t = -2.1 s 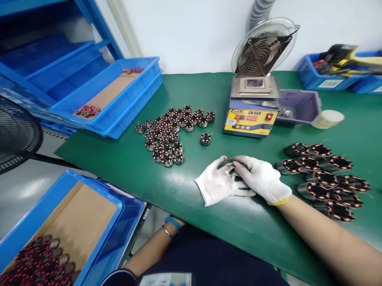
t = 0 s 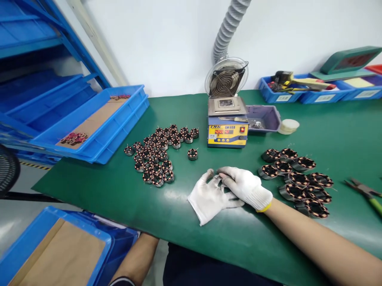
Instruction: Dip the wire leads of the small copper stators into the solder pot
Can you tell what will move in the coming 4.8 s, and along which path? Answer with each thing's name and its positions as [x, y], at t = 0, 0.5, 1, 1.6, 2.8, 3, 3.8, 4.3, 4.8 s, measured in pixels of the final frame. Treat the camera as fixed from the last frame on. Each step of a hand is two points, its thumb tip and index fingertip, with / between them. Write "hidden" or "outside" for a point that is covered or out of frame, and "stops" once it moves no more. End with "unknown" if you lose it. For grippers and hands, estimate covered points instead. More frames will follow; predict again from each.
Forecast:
small copper-wound stator: [193, 154] [193, 154] [193, 154] [193, 154] [193, 154] [193, 154] [216, 177] [220, 179] [225, 174]
white work glove: [209, 199] [209, 199] [209, 199] [207, 183] [216, 177] [208, 176] hidden hidden hidden
left hand: [214, 171]/[225, 173] [213, 168]/[231, 171] [178, 278]/[180, 265] [199, 212]/[200, 206] [216, 151]/[241, 156] [212, 148]/[221, 143] [218, 181]/[220, 167] [222, 183]/[225, 164] [202, 164]/[201, 176]
right hand: [221, 173]/[216, 172] [221, 174]/[216, 172] [225, 171]/[226, 155] [207, 198]/[204, 193] [217, 228]/[206, 225] [210, 229]/[201, 227] [220, 175]/[213, 166] [219, 180]/[218, 165] [223, 177]/[225, 163]

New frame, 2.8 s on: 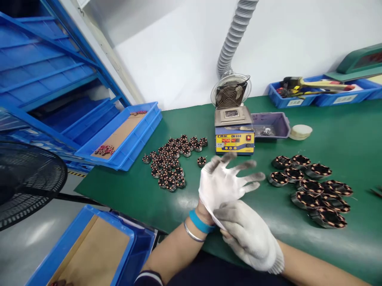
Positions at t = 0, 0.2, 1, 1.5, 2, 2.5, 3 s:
small copper-wound stator: [202, 161] [202, 161] [225, 183] [229, 186] [233, 181] stops
left hand: [220, 159]/[243, 164] [218, 157]/[227, 152] [228, 188]/[229, 174] [231, 189]/[234, 171] [209, 171]/[210, 182] [214, 168]/[211, 178] [238, 189]/[225, 195]
right hand: [224, 230]/[214, 226] [218, 231]/[211, 229] [228, 182]/[222, 173] [229, 187]/[227, 172] [232, 183]/[233, 170] stops

